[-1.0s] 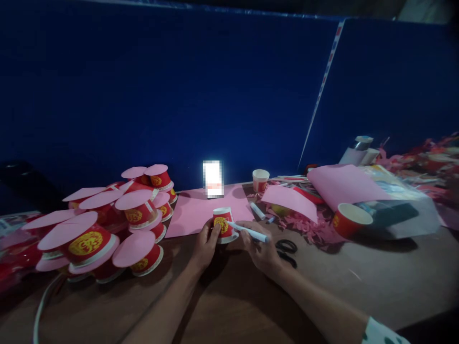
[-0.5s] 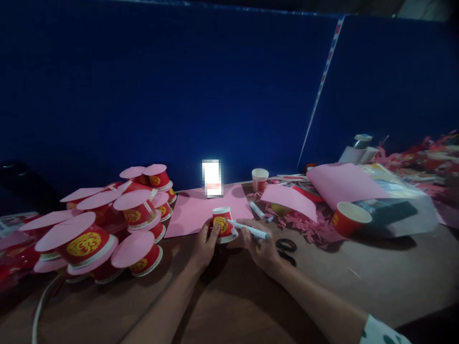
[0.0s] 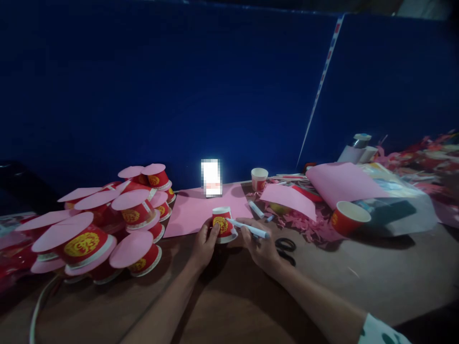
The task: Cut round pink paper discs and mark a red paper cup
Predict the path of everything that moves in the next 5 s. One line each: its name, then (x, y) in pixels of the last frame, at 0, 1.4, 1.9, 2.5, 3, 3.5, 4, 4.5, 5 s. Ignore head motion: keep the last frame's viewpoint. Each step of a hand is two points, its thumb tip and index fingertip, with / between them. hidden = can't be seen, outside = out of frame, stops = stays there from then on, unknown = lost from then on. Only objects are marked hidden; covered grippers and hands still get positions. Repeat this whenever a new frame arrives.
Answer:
red paper cup with gold emblem and white strips: (223, 225) (219, 221) (216, 221) (216, 223) (217, 221) (219, 217) (218, 216) stops
left hand: (218, 225)/(220, 218) (209, 222)/(211, 216) (204, 221)/(209, 217) (226, 237)/(213, 216) (222, 235)/(212, 219) (219, 230)/(214, 214) unknown

